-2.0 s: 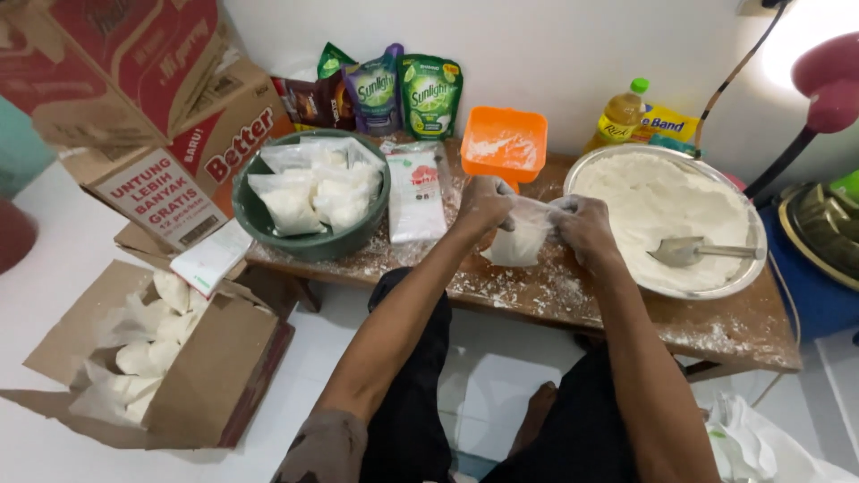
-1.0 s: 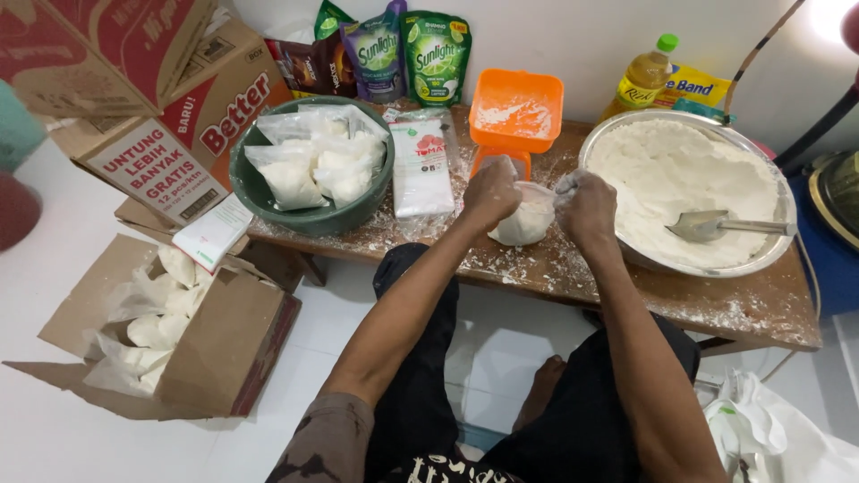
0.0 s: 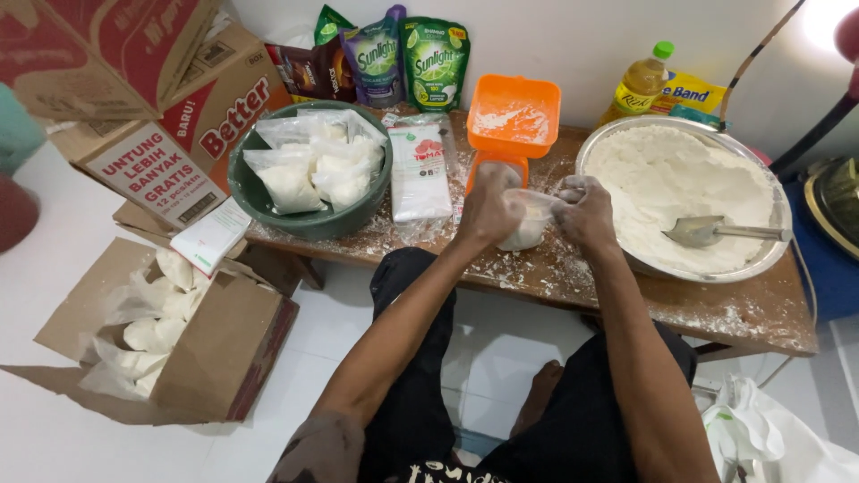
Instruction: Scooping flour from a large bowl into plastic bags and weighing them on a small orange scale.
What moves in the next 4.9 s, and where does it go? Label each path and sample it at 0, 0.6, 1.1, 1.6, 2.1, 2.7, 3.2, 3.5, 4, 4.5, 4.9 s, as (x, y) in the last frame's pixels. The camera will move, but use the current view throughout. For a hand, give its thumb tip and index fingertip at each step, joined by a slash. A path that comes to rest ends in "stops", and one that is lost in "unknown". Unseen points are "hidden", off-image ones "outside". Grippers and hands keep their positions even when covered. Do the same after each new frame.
clear plastic bag of flour: (526, 224) (520, 222) (520, 221) (518, 223) (517, 216) (517, 217) (509, 209) (514, 205) (507, 210) (514, 203) (515, 202)
left hand: (520, 205)/(520, 187) (507, 213)/(514, 211) (509, 206)/(500, 206) (507, 194)/(503, 199) (508, 184)/(509, 180) (512, 192)/(506, 194) (498, 174)/(502, 178) (497, 162)/(497, 153) (509, 183)/(502, 170) (500, 170)/(504, 171) (510, 184)/(504, 167)
right hand: (548, 206)/(562, 185) (549, 218)/(549, 201) (556, 209)/(557, 201) (539, 208)/(538, 204) (540, 192)/(541, 181) (547, 186)/(548, 188) (550, 192)/(554, 190) (539, 188)/(542, 189) (546, 184)/(544, 183) (540, 183)/(539, 180) (542, 174)/(549, 170)

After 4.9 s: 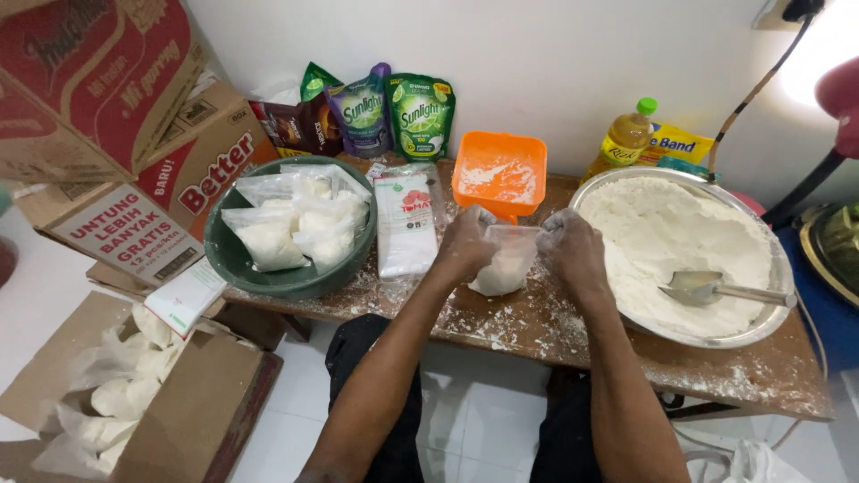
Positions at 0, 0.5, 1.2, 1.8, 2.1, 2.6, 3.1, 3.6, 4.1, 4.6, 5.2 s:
left hand: (499, 247)/(492, 228) (487, 224)/(492, 228) (481, 249)/(476, 252) (480, 231)/(474, 234) (485, 243)/(481, 238) (495, 274)/(489, 258) (483, 247)/(483, 259) (479, 237)/(479, 237) (482, 236)/(486, 224) (485, 239)/(481, 237) (476, 236)/(482, 228)
right hand: (532, 237)/(539, 231) (528, 268)/(526, 240) (535, 244)/(536, 251) (526, 245)/(531, 243) (532, 248)/(537, 247) (501, 295)/(506, 264) (515, 271)/(519, 275) (526, 238)/(529, 225) (528, 242)/(519, 230) (530, 249)/(526, 236) (533, 239)/(531, 225)

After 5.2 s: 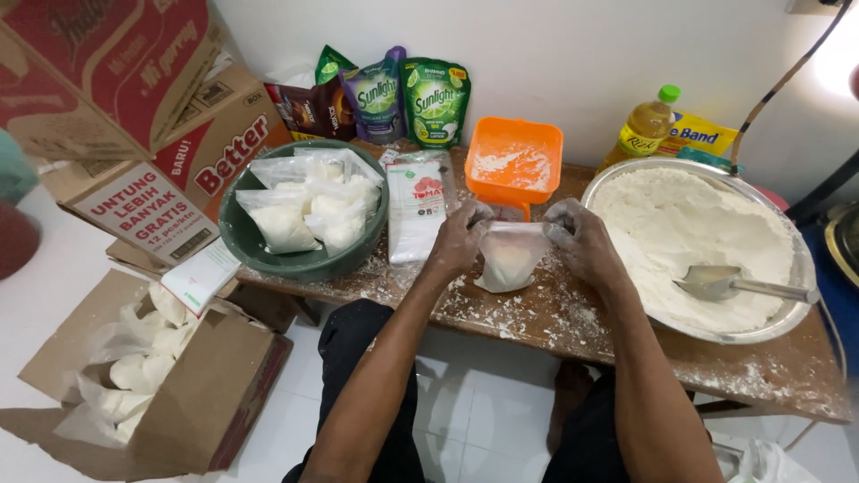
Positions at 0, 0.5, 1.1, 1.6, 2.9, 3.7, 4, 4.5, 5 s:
left hand: (488, 223)/(493, 216) (498, 243)/(499, 221) (492, 224)/(495, 225) (487, 221)/(491, 224) (506, 244)/(502, 222) (501, 250)/(497, 236) (498, 235)/(494, 242) (491, 234)/(494, 236) (492, 248)/(490, 243)
right hand: (546, 227)/(544, 213) (542, 242)/(533, 224) (542, 231)/(536, 226) (538, 234)/(534, 230) (533, 249)/(532, 242) (530, 249)/(535, 246) (532, 252)/(533, 243) (528, 253)/(535, 253) (530, 252)/(533, 244)

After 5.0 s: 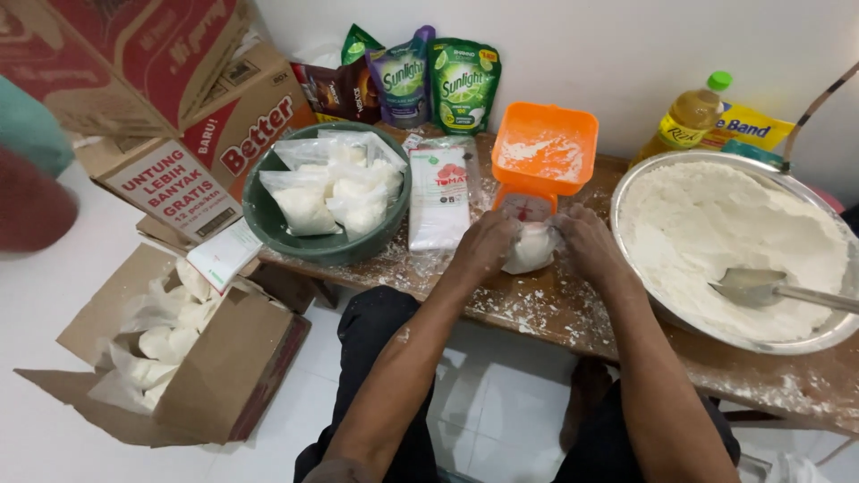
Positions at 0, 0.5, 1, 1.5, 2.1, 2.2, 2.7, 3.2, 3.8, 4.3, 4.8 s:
clear plastic bag of flour: (532, 247) (527, 248) (530, 248) (530, 250) (527, 257) (526, 257) (529, 233) (471, 178) (313, 198) (307, 216) (318, 225)
left hand: (515, 239)/(513, 233) (510, 226)/(509, 237) (522, 236)/(519, 237) (520, 230)/(518, 231) (508, 231)/(508, 233) (507, 232)/(508, 233) (504, 203)/(506, 203) (442, 142)/(443, 146) (275, 166)/(279, 168) (271, 195)/(275, 192) (287, 218)/(288, 220)
right hand: (555, 245)/(558, 237) (554, 245)/(557, 245) (553, 238)/(556, 238) (552, 243)/(553, 244) (542, 243)/(546, 248) (543, 241)/(547, 244) (555, 217)/(553, 216) (490, 153)/(492, 148) (320, 176)/(323, 172) (317, 193)/(318, 195) (323, 217)/(328, 211)

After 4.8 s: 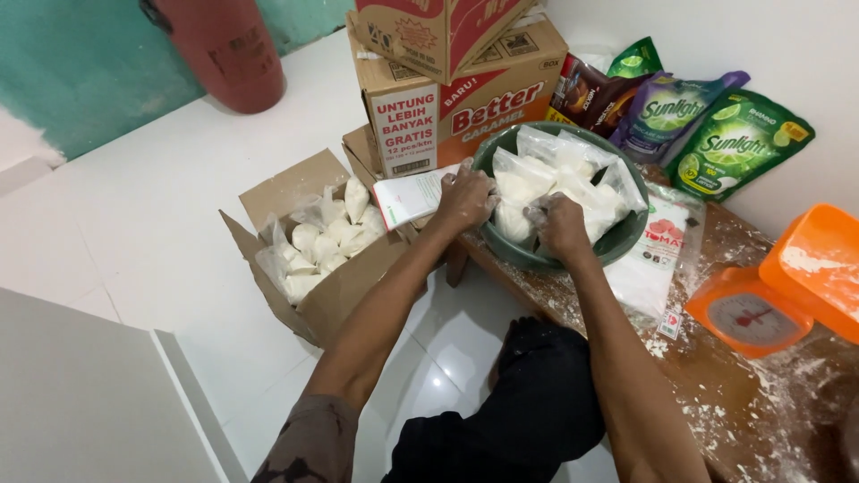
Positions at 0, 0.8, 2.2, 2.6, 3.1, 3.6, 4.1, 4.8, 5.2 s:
empty clear plastic bag: hidden hidden hidden hidden (716, 333) (783, 334) (813, 378) (825, 342) (831, 379)
left hand: (497, 197)/(494, 198) (610, 208)/(609, 199) (621, 297)/(616, 293) (631, 308)/(617, 302) (689, 297)/(686, 291) (855, 267)/(852, 270) (840, 305)/(830, 276) (775, 254)/(768, 242) (778, 311)/(769, 286)
right hand: (526, 210)/(530, 206) (649, 238)/(651, 226) (644, 324)/(644, 306) (656, 337)/(664, 323) (710, 344)/(715, 328) (832, 335)/(841, 313) outside outside outside

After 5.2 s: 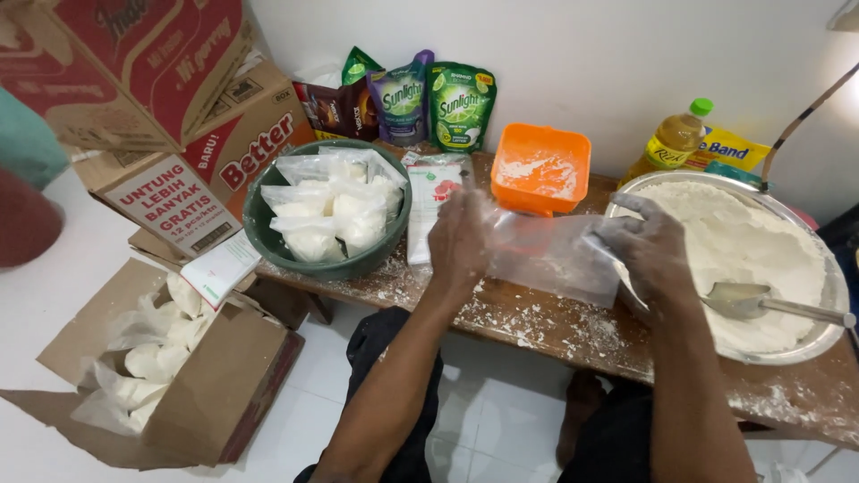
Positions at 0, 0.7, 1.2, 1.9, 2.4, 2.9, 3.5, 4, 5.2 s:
empty clear plastic bag: (548, 252) (533, 267) (543, 247) (553, 252) (548, 245) (542, 231) (547, 255) (550, 240) (547, 250)
left hand: (496, 221)/(487, 204) (533, 228)/(535, 219) (539, 228)/(523, 220) (537, 231)/(533, 231) (521, 223)/(520, 209) (520, 212)/(525, 215) (513, 204)/(515, 222) (529, 236)/(527, 222) (531, 233)/(526, 229)
right hand: (594, 236)/(609, 199) (563, 249)/(560, 235) (562, 236)/(575, 237) (554, 234)/(566, 236) (569, 253)/(579, 243) (568, 233)/(564, 233) (593, 217)/(593, 211) (570, 237)/(578, 216) (565, 229)/(565, 231)

